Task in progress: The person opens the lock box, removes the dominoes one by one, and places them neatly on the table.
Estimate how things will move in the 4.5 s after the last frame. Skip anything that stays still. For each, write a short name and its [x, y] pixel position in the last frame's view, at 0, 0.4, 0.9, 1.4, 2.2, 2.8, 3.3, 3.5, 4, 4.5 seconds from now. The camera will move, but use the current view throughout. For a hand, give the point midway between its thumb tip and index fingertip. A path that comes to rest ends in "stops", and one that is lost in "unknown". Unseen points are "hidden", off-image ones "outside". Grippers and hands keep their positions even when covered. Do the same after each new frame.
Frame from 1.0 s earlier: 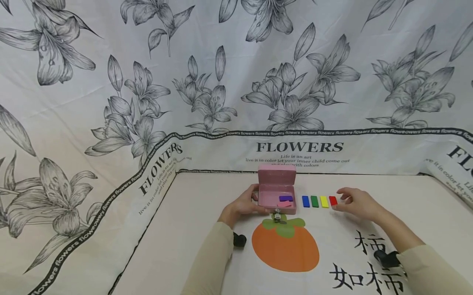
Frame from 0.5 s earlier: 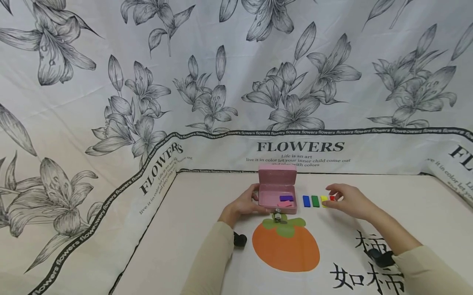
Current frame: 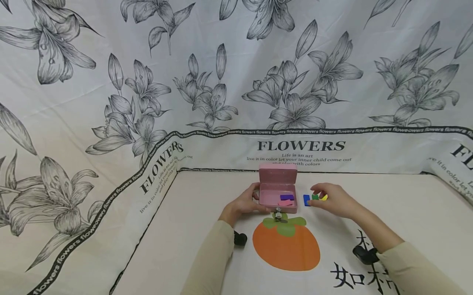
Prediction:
pink domino: [285, 203] [285, 203] [285, 203] [285, 203] [279, 199] stops
right hand: [314, 197] [305, 197] [292, 198] [292, 200] [288, 197] stops

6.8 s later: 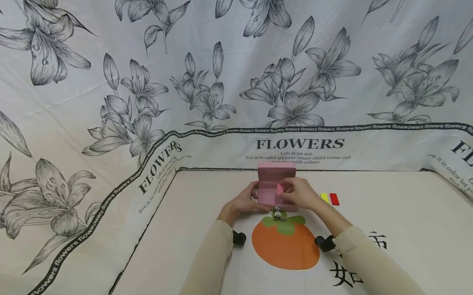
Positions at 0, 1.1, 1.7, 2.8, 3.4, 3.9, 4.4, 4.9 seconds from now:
pink domino: [280, 189] [314, 193] [332, 196] [343, 197] stops
right hand: [286, 189] [318, 195] [336, 198] [347, 198] [347, 199] [348, 199] [350, 198] [335, 194]

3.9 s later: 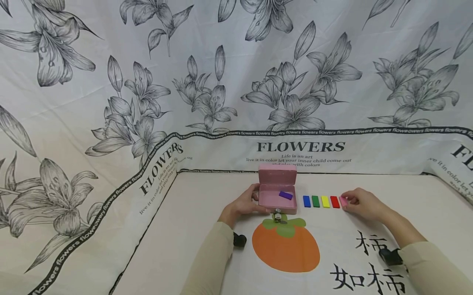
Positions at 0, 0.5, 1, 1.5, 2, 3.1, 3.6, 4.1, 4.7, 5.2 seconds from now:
right hand: [348, 202] [350, 201] [335, 197] [314, 196] [300, 195] [286, 197] stops

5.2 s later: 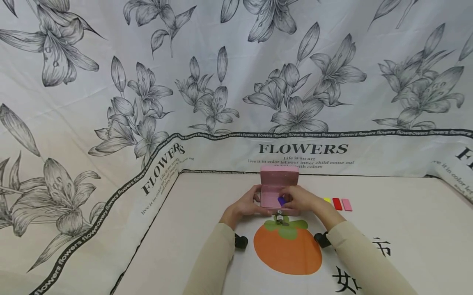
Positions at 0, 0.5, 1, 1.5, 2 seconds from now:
purple domino: [282, 200] [281, 196] [288, 193] [303, 196] [325, 198]
right hand: [287, 202] [286, 197] [293, 194] [308, 198] [330, 201]

